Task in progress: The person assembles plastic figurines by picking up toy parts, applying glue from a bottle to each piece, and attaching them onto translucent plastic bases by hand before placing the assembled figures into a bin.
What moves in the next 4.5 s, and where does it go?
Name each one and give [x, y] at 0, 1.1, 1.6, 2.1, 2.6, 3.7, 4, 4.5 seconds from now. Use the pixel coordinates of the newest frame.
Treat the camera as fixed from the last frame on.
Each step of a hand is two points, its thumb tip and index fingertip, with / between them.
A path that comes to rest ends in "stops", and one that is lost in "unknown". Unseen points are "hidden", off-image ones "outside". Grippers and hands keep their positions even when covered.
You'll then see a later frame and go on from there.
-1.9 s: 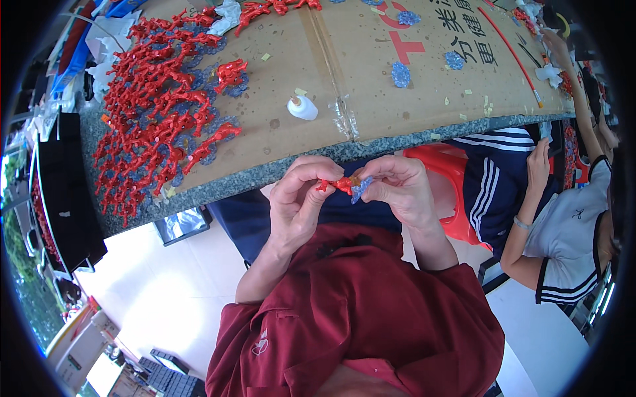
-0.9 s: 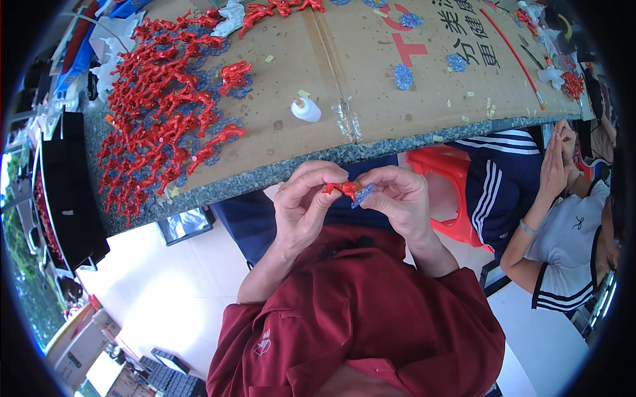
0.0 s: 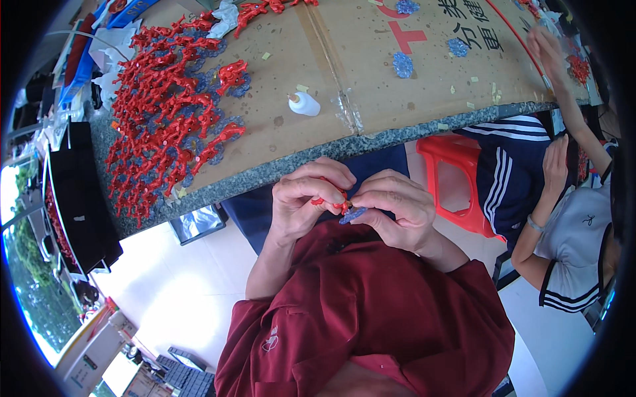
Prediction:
red plastic figurine: [338, 204] [325, 207] [335, 204] [266, 213] [132, 211] hidden hidden hidden
translucent blue base: [352, 214] [340, 224] [354, 217] [287, 212] hidden hidden hidden hidden
white glue bottle: [304, 104] [304, 104] [304, 104] [304, 104] [304, 104] [365, 104] [387, 108] [349, 140]
red plastic figurine: [249, 13] [249, 13] [249, 13] [249, 13] [249, 13] [253, 27] [302, 75] [320, 165]
left hand: [338, 202]/[339, 203] [324, 215]/[329, 205] [346, 215]/[346, 201] [276, 223]/[250, 207] [133, 214]/[123, 210] [255, 35]/[261, 7] [298, 89]/[296, 49] [318, 173]/[311, 141]
right hand: [352, 215]/[356, 200] [343, 223]/[346, 208] [353, 213]/[354, 199] [350, 199]/[351, 173] [383, 146]/[381, 136] [350, 118]/[359, 95] [362, 123]/[369, 95] [335, 154]/[333, 127]

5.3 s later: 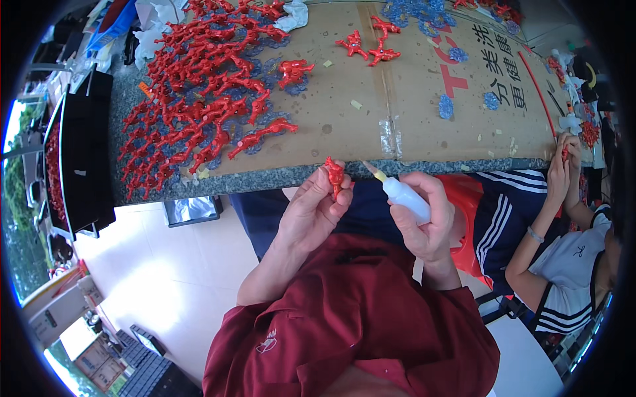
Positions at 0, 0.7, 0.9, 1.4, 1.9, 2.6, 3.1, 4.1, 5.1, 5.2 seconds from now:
white glue bottle: [405, 199] [404, 208] [407, 212] [416, 205] [356, 114] stops
red plastic figurine: [335, 176] [334, 175] [336, 176] [337, 178] [328, 184] [344, 178] [359, 178] [366, 192] [356, 204] [358, 205]
translucent blue base: hidden hidden hidden hidden hidden [426, 34] [413, 57] [391, 197] [372, 217] [372, 219]
left hand: [315, 170]/[337, 168] [317, 169]/[340, 166] [318, 169]/[343, 164] [320, 173]/[346, 166] [308, 180]/[326, 170] [332, 184]/[343, 168] [346, 182]/[358, 168] [358, 196]/[361, 182] [356, 214]/[355, 201] [355, 213]/[353, 203]
right hand: [385, 210]/[401, 179] [384, 214]/[398, 183] [388, 221]/[400, 187] [397, 213]/[408, 185] [344, 131]/[352, 98] [432, 39]/[436, 30] [421, 60]/[423, 43] [395, 196]/[395, 180] [373, 220]/[380, 204] [373, 221]/[381, 205]

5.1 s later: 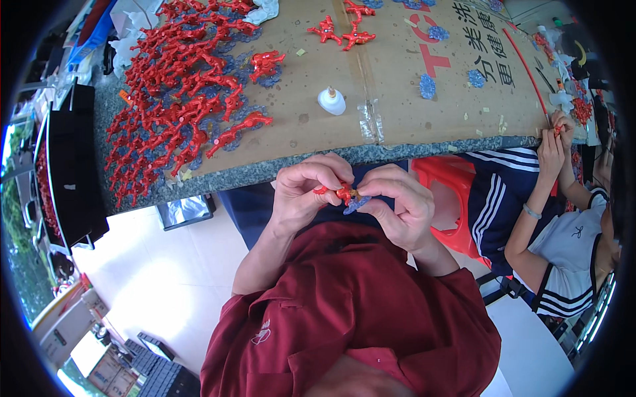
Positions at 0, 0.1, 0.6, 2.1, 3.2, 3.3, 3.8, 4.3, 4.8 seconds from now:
white glue bottle: [332, 101] [332, 101] [332, 101] [332, 101] [404, 118] [414, 118] [404, 174] [390, 181] [397, 186]
red plastic figurine: [338, 193] [339, 194] [336, 203] [86, 146] hidden hidden hidden hidden hidden
translucent blue base: [357, 204] [356, 207] [353, 215] [96, 146] hidden hidden hidden hidden hidden
red plastic figurine: [325, 31] [325, 31] [325, 31] [325, 31] [337, 25] [343, 21] [319, 154] stops
left hand: [340, 203]/[337, 190] [339, 202]/[335, 192] [333, 209]/[336, 207] [85, 151]/[82, 144] [333, 39]/[323, 20] [338, 36]/[331, 14] [306, 160]/[322, 136] [302, 157]/[324, 137] [309, 157]/[330, 136]
right hand: [358, 208]/[364, 191] [358, 209]/[365, 192] [356, 212]/[361, 200] [390, 144]/[391, 135] [382, 124]/[394, 98] [387, 126]/[401, 97] [382, 183]/[394, 151] [365, 191]/[379, 157] [371, 194]/[384, 161]

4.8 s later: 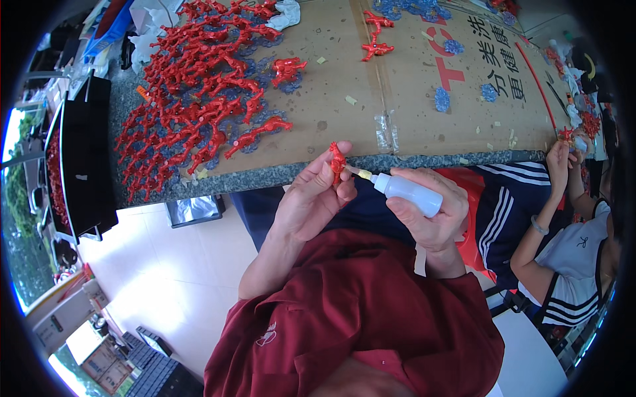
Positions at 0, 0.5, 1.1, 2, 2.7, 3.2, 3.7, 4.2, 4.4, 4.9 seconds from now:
white glue bottle: [410, 195] [422, 187] [332, 103] stops
red plastic figurine: [337, 162] [339, 162] [318, 169] [342, 172] [339, 174] [352, 165] [370, 167] [367, 175] stops
translucent blue base: hidden hidden hidden hidden hidden [419, 97] [385, 158] [392, 185] [388, 186] [386, 188]
bunch of translucent blue bases: hidden hidden outside [423, 6] [422, 42] [429, 49] stops
left hand: [326, 163]/[347, 143] [329, 167]/[348, 146] [306, 170]/[316, 154] [329, 172]/[342, 158] [327, 176]/[339, 163] [339, 168]/[354, 154] [358, 168]/[373, 159] [362, 180]/[366, 165] [363, 180]/[367, 165] [365, 183]/[370, 170]
right hand: [385, 201]/[399, 170] [397, 196]/[407, 164] [352, 98]/[353, 67] [432, 10]/outside [427, 35]/[423, 22] [421, 107]/[422, 80] [394, 169]/[383, 144] [400, 184]/[391, 168] [395, 184]/[389, 170] [389, 192]/[391, 174]

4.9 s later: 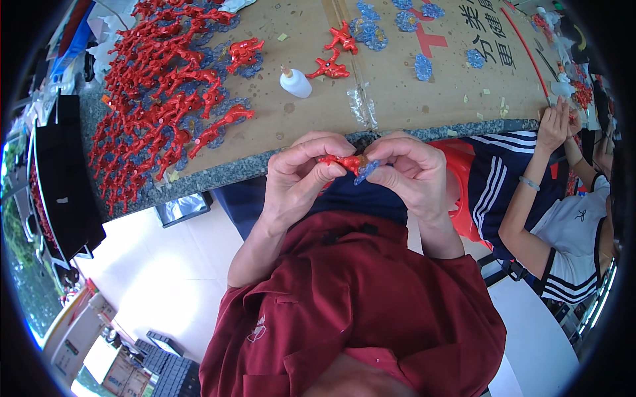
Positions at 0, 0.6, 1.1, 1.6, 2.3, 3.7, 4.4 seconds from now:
white glue bottle: [295, 83] [295, 83] [295, 83] [295, 83] [295, 83] [295, 83] [410, 106]
red plastic figurine: [344, 163] [343, 171] [346, 172] [348, 175] [347, 175] hidden hidden
translucent blue base: [366, 172] [363, 186] [360, 190] [365, 188] [365, 186] hidden hidden
red plastic figurine: [329, 68] [329, 68] [329, 68] [329, 68] [329, 68] [329, 68] [344, 103]
left hand: [342, 168]/[347, 153] [344, 177]/[347, 173] [341, 175]/[343, 176] [353, 173]/[355, 167] [347, 177]/[351, 170] [114, 175]/[108, 160] [341, 111]/[342, 90]
right hand: [371, 176]/[371, 156] [362, 190]/[368, 171] [360, 194]/[368, 177] [364, 188]/[369, 174] [360, 183]/[365, 170] [297, 113]/[304, 72] [390, 113]/[400, 84]

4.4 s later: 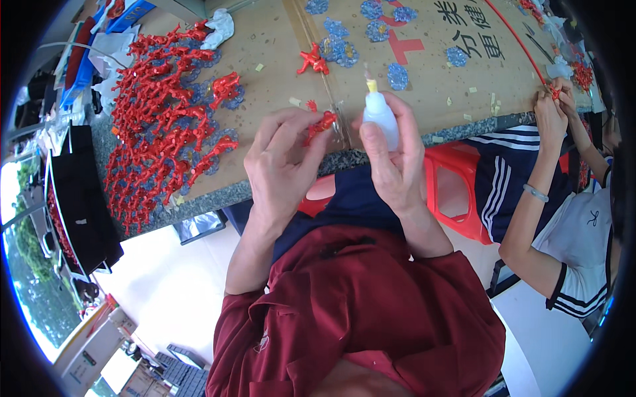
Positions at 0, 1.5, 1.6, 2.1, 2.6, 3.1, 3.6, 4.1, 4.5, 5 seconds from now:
white glue bottle: [380, 121] [386, 178] [387, 179] [404, 166] [296, 104] stops
red plastic figurine: [319, 126] [309, 152] [308, 152] [310, 153] [285, 169] [299, 167] [327, 168] [322, 168] [323, 173] [322, 174]
translucent blue base: [346, 56] [346, 56] [346, 56] [346, 56] [346, 56] [365, 66] [352, 161] [362, 162] [352, 175] [351, 173]
left hand: [319, 133]/[316, 113] [292, 143]/[316, 133] [292, 143]/[317, 133] [296, 148]/[317, 136] [271, 167]/[285, 157] [285, 165]/[299, 152] [309, 160]/[332, 151] [315, 171]/[317, 154] [313, 175]/[314, 164] [310, 173]/[313, 168]
right hand: [362, 130]/[372, 100] [358, 188]/[375, 150] [360, 190]/[376, 151] [378, 176]/[392, 138] [298, 112]/[300, 82] [362, 80]/[363, 50] [350, 179]/[343, 137] [366, 166]/[359, 145] [356, 175]/[346, 162] [358, 172]/[346, 158]

